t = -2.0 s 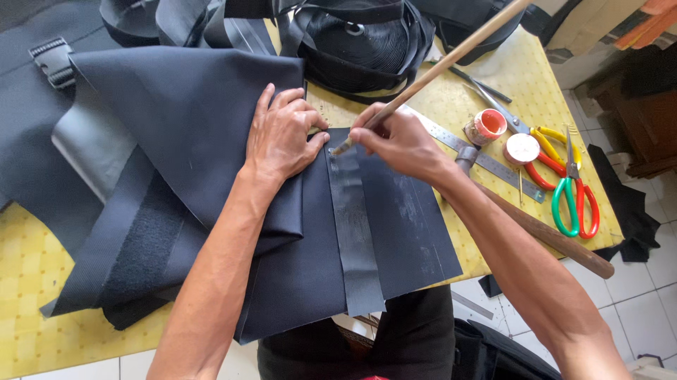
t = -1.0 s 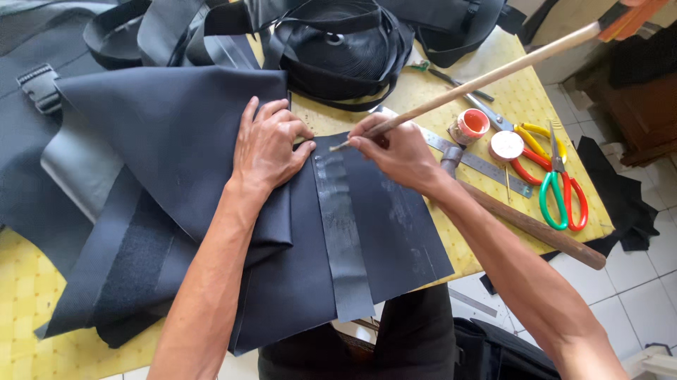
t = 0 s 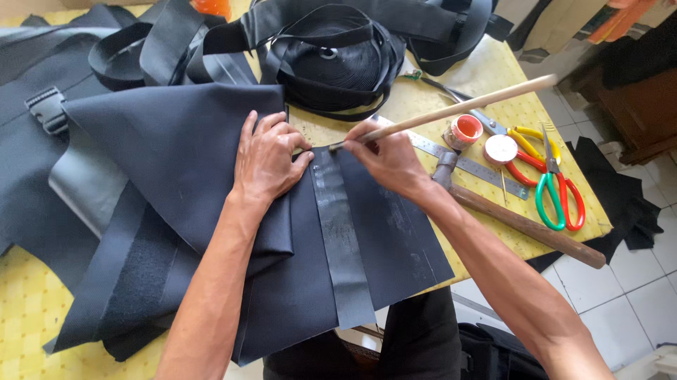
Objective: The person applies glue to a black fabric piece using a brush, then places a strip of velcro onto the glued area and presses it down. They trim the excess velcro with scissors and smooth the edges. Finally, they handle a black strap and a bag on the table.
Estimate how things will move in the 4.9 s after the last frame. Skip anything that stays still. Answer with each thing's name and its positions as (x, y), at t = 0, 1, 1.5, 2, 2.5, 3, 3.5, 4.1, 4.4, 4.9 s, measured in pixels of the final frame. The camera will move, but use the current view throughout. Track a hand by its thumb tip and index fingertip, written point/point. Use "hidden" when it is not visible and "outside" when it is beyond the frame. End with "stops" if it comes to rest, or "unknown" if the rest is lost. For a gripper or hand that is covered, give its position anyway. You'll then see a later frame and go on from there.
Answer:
long wooden glue brush: (444, 113) (456, 113) (635, 79) (615, 79) (446, 91) (389, 90) (415, 84) (453, 92) (442, 111) (481, 192)
right hand: (347, 142)/(348, 144) (362, 188)/(362, 185) (504, 112)/(502, 114) (497, 118)/(503, 117) (350, 151)/(350, 148) (330, 157)/(332, 156) (335, 147)/(335, 146) (353, 143)/(352, 140) (337, 157)/(339, 152) (358, 229)/(357, 228)

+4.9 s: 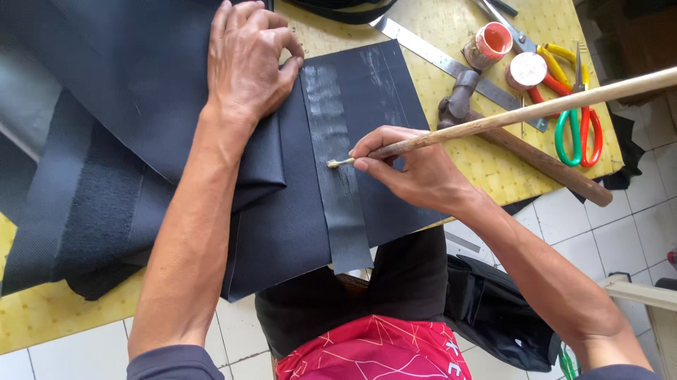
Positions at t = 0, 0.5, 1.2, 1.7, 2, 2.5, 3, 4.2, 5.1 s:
long wooden glue brush: (513, 117) (508, 113) (503, 95) (513, 171) (531, 231) outside outside (464, 96) (529, 160)
black velcro strip: (337, 169) (343, 158) (339, 139) (339, 131) (340, 129) (343, 136) (342, 137) (337, 132) (337, 133)
left hand: (303, 58)/(299, 57) (302, 50)/(300, 55) (287, 31)/(287, 45) (278, 27)/(270, 43) (276, 30)/(252, 39) (278, 27)/(274, 20) (278, 30)/(272, 22) (281, 26)/(277, 36) (280, 28)/(275, 36)
right hand: (356, 161)/(355, 160) (360, 156)/(360, 154) (367, 167)/(370, 165) (382, 181)/(384, 179) (407, 219)/(410, 215) (561, 26)/(562, 30) (545, 16)/(545, 28) (376, 187)/(378, 187) (395, 200)/(397, 196)

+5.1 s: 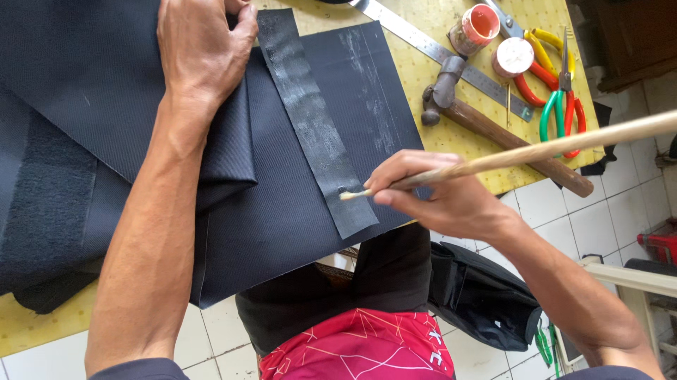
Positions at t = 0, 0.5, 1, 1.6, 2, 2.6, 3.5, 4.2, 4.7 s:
long wooden glue brush: (513, 157) (510, 202) (534, 177) (534, 204) (526, 157) (610, 39) (513, 11) (525, 26) (525, 26)
black velcro strip: (314, 125) (313, 128) (314, 130) (310, 128) (313, 133) (314, 139) (308, 143) stops
white round jar lid: (514, 56) (514, 56) (514, 56) (514, 56) (514, 56) (514, 56) (514, 56) (536, 32) (495, 14)
left hand: (248, 7)/(242, 16) (243, 10)/(239, 13) (247, 14)/(243, 3) (248, 9)/(240, 20) (247, 13)/(243, 1) (245, 14)/(242, 9) stops
right hand: (375, 199)/(376, 195) (359, 215)/(361, 210) (397, 227)/(395, 227) (408, 229)/(406, 228) (392, 206)/(390, 206) (493, 114)/(490, 94) (506, 76)/(527, 29) (530, 39)/(533, 26) (487, 34)/outside

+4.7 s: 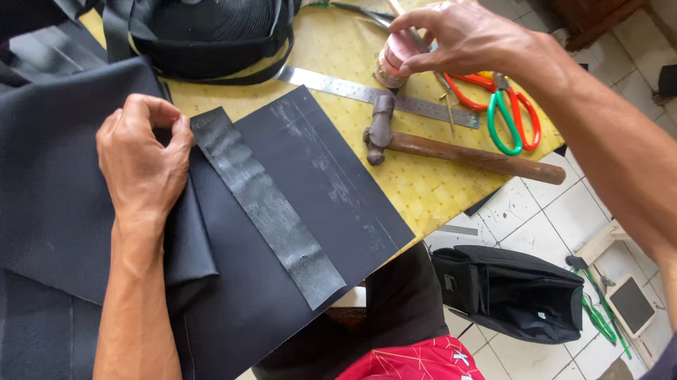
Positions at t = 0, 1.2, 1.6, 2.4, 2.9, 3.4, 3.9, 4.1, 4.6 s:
black velcro strip: (267, 207) (256, 201) (196, 200) (374, 224) (337, 190) (331, 187) (320, 174) stops
left hand: (177, 121)/(171, 118) (147, 96)/(126, 82) (77, 177)/(24, 180) (277, 217)/(278, 191) (294, 138)/(280, 131) (276, 121)/(261, 121) (267, 114)/(244, 120) stops
right hand: (399, 69)/(391, 31) (240, 186)/(260, 131) (219, 242)/(234, 210) (383, 225)/(384, 213) (363, 205)/(360, 184) (365, 229)/(369, 214) stops

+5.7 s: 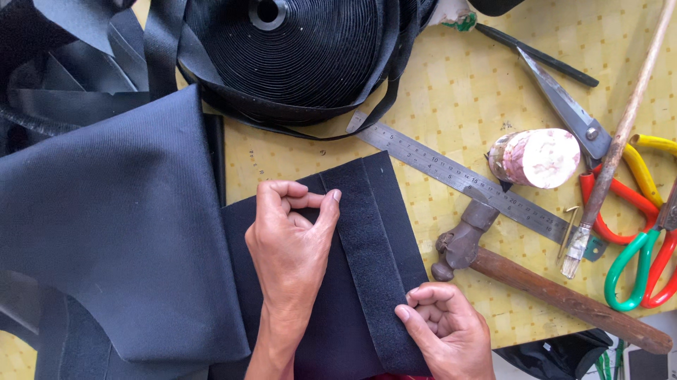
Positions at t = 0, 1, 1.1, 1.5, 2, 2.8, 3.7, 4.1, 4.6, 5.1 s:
black velcro strip: (374, 264) (399, 282) (401, 287) (410, 300) (414, 300) (410, 305) (407, 325) (413, 310) (418, 308) (418, 302)
left hand: (333, 194)/(300, 197) (367, 223)/(360, 188) (368, 225)/(358, 189) (380, 233)/(361, 189) (391, 245)/(362, 188) (386, 245)/(367, 179) (402, 329)/(395, 278) stops
right hand: (403, 311)/(414, 297) (389, 351)/(406, 311) (392, 358)/(408, 318) (408, 361)/(423, 334) (414, 357)/(427, 340) (410, 354)/(426, 341) (412, 355)/(429, 342) (420, 379)/(435, 357) (421, 368)/(439, 357) (422, 359)/(443, 357)

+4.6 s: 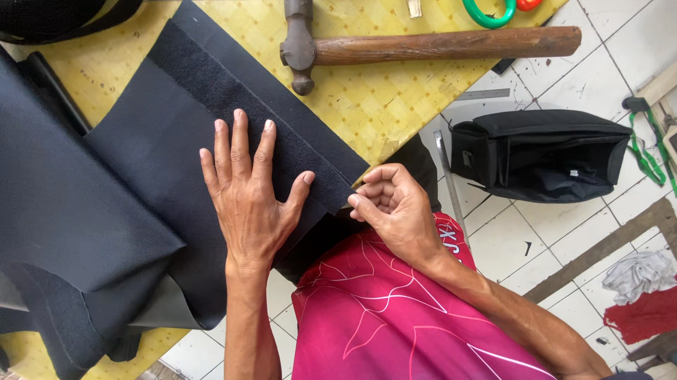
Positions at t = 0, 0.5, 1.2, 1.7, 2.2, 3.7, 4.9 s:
black velcro strip: (254, 114) (255, 111) (223, 137) (223, 137) (223, 137) (223, 137) (227, 121)
left hand: (311, 172)/(271, 124) (310, 170)/(271, 124) (296, 163)/(266, 118) (244, 95)/(200, 53) (241, 85)/(182, 33) (320, 185)/(299, 146) (282, 183)/(289, 172)
right hand: (353, 199)/(366, 183) (353, 193)/(371, 182) (318, 182)/(303, 181) (321, 182)/(305, 182) (321, 181)/(305, 182) (353, 189)/(323, 184) (322, 150)/(313, 141)

